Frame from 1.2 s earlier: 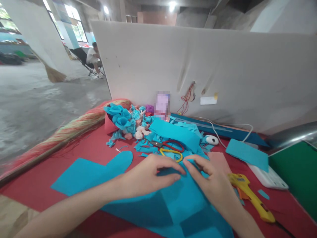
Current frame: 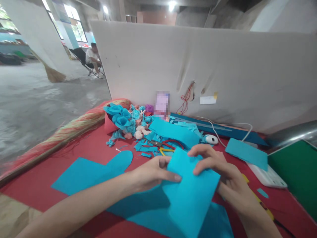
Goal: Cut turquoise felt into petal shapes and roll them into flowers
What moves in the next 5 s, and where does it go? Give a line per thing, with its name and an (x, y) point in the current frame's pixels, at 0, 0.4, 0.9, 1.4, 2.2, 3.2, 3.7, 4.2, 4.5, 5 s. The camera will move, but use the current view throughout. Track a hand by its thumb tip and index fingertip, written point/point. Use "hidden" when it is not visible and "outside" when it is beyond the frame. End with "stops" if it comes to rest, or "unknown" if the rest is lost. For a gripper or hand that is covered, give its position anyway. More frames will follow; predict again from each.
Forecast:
folded turquoise felt square: (191, 190) (177, 162) (150, 201) (148, 200) (154, 116) (178, 154) (176, 161) (167, 172) (166, 166) (162, 159)
scissors with red and yellow handles: (161, 147) (161, 147) (164, 149) (162, 148) hidden (224, 167) (217, 165) (209, 162) (207, 162) (210, 159)
left hand: (183, 182)/(186, 170) (178, 160)/(180, 153) (151, 193)/(156, 190) (149, 197)/(154, 193) (150, 117)/(148, 112) (179, 156)/(179, 146) (176, 159)/(172, 146) (163, 161)/(167, 160) (161, 158)/(164, 159) (159, 151)/(162, 151)
right hand: (202, 170)/(195, 170) (189, 153)/(189, 160) (173, 150)/(170, 149) (163, 148)/(162, 142) unknown

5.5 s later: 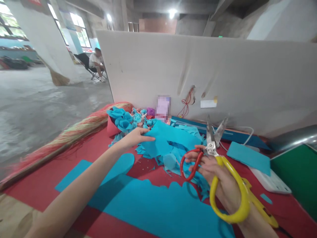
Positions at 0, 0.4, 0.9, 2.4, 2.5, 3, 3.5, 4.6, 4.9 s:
folded turquoise felt square: (158, 142) (155, 131) (158, 136) (159, 143) (158, 144) (157, 145) (159, 152) (159, 158) (159, 160)
scissors with red and yellow handles: (214, 161) (196, 175) (196, 174) (198, 177) (198, 178) (196, 180) (191, 180) (189, 178) (187, 180)
right hand: (200, 161)/(198, 151) (194, 177)/(181, 176) (194, 176)/(182, 178) (191, 173)/(184, 185) (192, 173)/(186, 187) (192, 187)/(178, 190) (186, 176)/(179, 189) (181, 172)/(176, 187) (181, 179)/(175, 195)

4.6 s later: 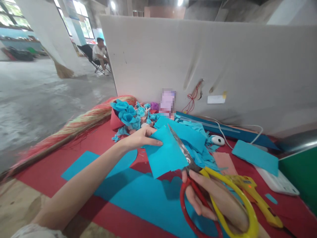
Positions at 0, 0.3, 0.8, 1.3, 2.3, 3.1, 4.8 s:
folded turquoise felt square: (164, 153) (164, 154) (165, 157) (166, 143) (172, 143) (178, 150) (186, 157)
scissors with red and yellow handles: (197, 174) (196, 176) (193, 172) (211, 149) (182, 130) stops
right hand: (187, 167)/(181, 182) (187, 175)/(180, 190) (183, 166)/(178, 184) (197, 145)/(200, 150) (180, 153)/(177, 147) (192, 166)/(180, 156) (200, 154)/(199, 154)

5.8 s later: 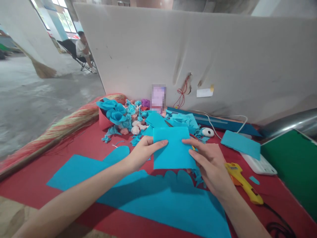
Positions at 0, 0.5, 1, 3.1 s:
folded turquoise felt square: (173, 148) (165, 181) (169, 164) (154, 120)
left hand: (169, 142)/(165, 152) (174, 158)/(157, 158) (171, 146)/(167, 147) (153, 122)/(142, 130)
right hand: (190, 149)/(184, 139) (178, 163)/(175, 175) (189, 154)/(187, 153) (185, 136)/(186, 131)

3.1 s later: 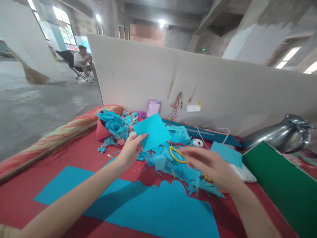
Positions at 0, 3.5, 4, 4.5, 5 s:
folded turquoise felt square: (152, 132) (158, 149) (161, 149) (163, 155) hidden
scissors with red and yellow handles: (174, 150) (177, 174) (179, 173) (180, 173) (186, 159)
left hand: (151, 134)/(141, 140) (162, 152)/(163, 145) (161, 149)/(150, 158) (161, 155)/(147, 161) unknown
right hand: (178, 147)/(178, 142) (169, 170)/(169, 180) (171, 171)/(168, 181) (173, 168)/(174, 182) (177, 158)/(178, 155)

